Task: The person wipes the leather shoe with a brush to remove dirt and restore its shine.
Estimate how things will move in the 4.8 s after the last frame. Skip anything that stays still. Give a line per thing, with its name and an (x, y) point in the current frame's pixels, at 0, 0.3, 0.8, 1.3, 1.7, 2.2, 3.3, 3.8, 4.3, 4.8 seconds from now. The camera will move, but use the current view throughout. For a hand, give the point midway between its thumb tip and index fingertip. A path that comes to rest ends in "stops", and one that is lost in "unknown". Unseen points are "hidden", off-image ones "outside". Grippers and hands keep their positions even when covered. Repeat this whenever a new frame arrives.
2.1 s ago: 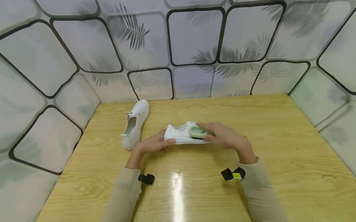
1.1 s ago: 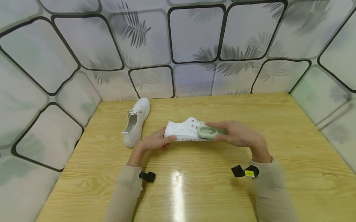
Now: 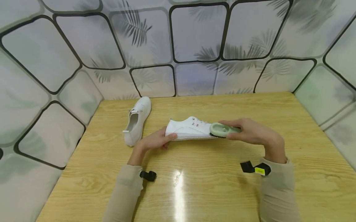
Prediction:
light green shoe brush: (224, 130) (208, 128) (210, 128) (212, 129) (226, 128) hidden (226, 125) (229, 124) stops
right hand: (219, 129) (209, 125) (214, 125) (216, 124) (225, 124) unknown

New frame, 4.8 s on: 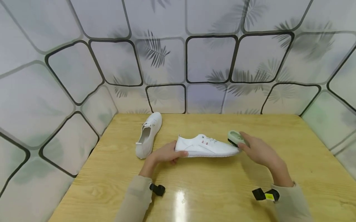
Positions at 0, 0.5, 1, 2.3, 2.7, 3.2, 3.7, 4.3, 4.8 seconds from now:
light green shoe brush: (239, 140) (239, 141) (236, 144) (221, 142) (230, 140) (237, 141) (238, 139) (240, 137) (241, 136)
right hand: (237, 137) (237, 139) (235, 142) (224, 141) (232, 139) (236, 140) unknown

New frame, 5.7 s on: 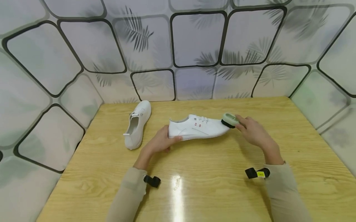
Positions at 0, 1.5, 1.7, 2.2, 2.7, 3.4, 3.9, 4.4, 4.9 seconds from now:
light green shoe brush: (233, 122) (228, 125) (233, 122) (224, 123) (223, 126) (220, 126) (227, 124) stops
right hand: (234, 120) (233, 122) (234, 121) (226, 122) (227, 123) (224, 123) (228, 123) stops

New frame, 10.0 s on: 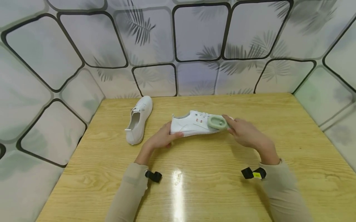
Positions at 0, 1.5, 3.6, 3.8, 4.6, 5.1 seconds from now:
light green shoe brush: (221, 123) (240, 118) (224, 122) (228, 119) (225, 119) (221, 123)
right hand: (222, 123) (240, 117) (228, 123) (230, 121) (227, 120) (227, 123)

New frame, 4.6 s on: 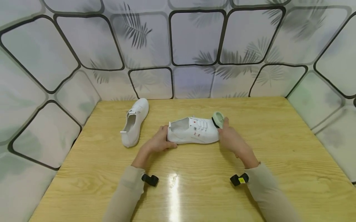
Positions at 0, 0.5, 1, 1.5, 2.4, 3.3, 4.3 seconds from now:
light green shoe brush: (220, 122) (216, 126) (225, 128) (230, 123) (226, 123) (232, 123) (238, 118)
left hand: (175, 136) (175, 137) (174, 136) (175, 137) (174, 136) (170, 128) (172, 128)
right hand: (222, 124) (222, 126) (226, 127) (231, 124) (227, 124) (234, 123) (239, 117)

